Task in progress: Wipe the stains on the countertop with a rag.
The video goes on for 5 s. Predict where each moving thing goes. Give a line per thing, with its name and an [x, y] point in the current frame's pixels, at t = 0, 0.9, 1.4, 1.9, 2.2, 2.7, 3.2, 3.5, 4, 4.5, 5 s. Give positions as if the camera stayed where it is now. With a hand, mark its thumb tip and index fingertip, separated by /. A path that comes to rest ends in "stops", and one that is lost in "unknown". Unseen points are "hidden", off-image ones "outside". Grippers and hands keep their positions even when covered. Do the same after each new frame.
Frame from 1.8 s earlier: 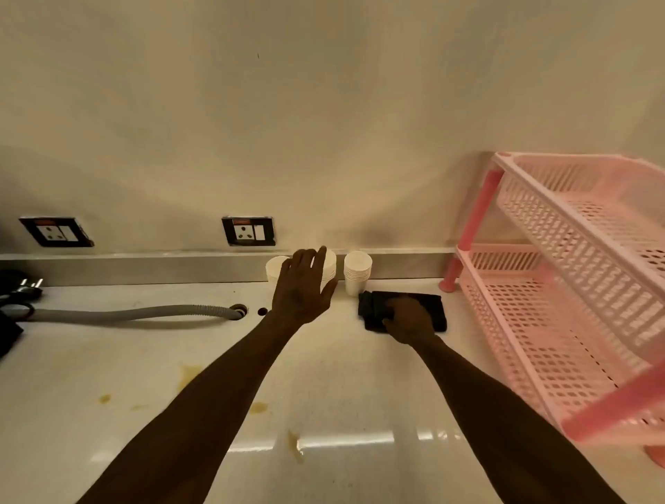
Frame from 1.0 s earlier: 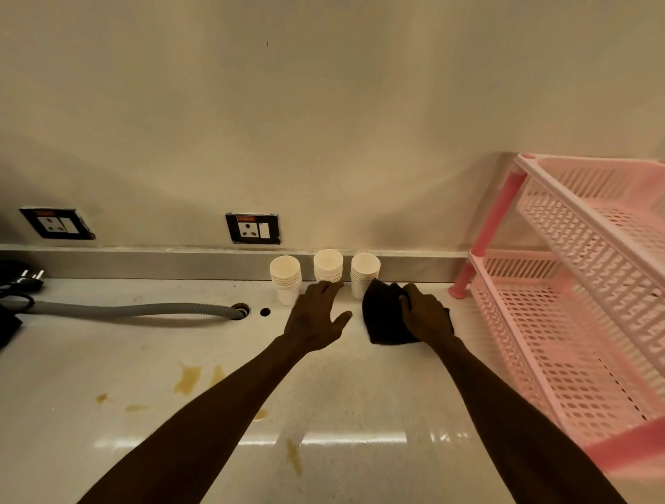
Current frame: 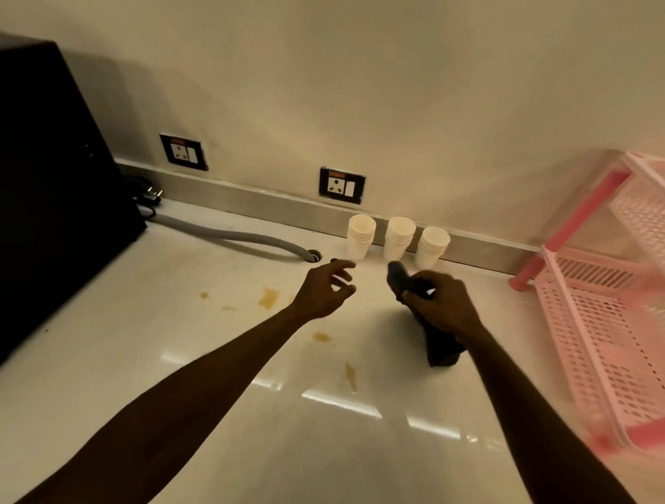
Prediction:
dark grey rag: [431, 317] [362, 366] [324, 357] [290, 365] [246, 354] [267, 328] [211, 322] [284, 358] [358, 307] [247, 344] [263, 385]
left hand: [354, 289]/[353, 266] [177, 340]/[168, 318] [176, 338]/[168, 318] [180, 337]/[163, 310] [180, 335]/[158, 303] [175, 331]/[159, 304] [167, 327]/[152, 302] [175, 329]/[156, 302] [180, 332]/[160, 303] [176, 331]/[159, 303] [179, 336]/[162, 305]
right hand: [405, 294]/[406, 284] [331, 358]/[360, 336] [293, 346]/[325, 325] [255, 357]/[301, 337] [200, 351]/[244, 324] [246, 325]/[271, 307] [190, 332]/[196, 306] [267, 368]/[279, 339] [339, 304]/[361, 290] [237, 337]/[245, 317] [281, 372]/[265, 363]

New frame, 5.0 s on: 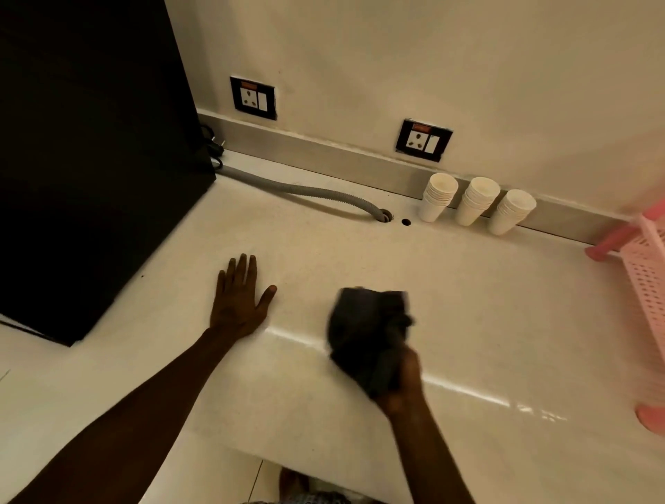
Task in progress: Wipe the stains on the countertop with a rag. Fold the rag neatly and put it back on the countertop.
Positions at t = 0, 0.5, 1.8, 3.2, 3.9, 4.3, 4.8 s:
dark grey rag: [368, 338] [394, 325] [399, 373] [530, 336] [563, 340] [551, 324] [573, 266]
left hand: [272, 288]/[250, 258] [294, 313]/[279, 279] [383, 318]/[383, 320] [467, 301]/[493, 308] [486, 302]/[525, 295] [528, 291]/[522, 292] [540, 249]/[541, 237]
right hand: [386, 327]/[368, 318] [372, 323]/[386, 299] [453, 330]/[397, 337] [581, 343]/[577, 309] [623, 342]/[634, 319] [633, 317]/[612, 308] [609, 268]/[619, 263]

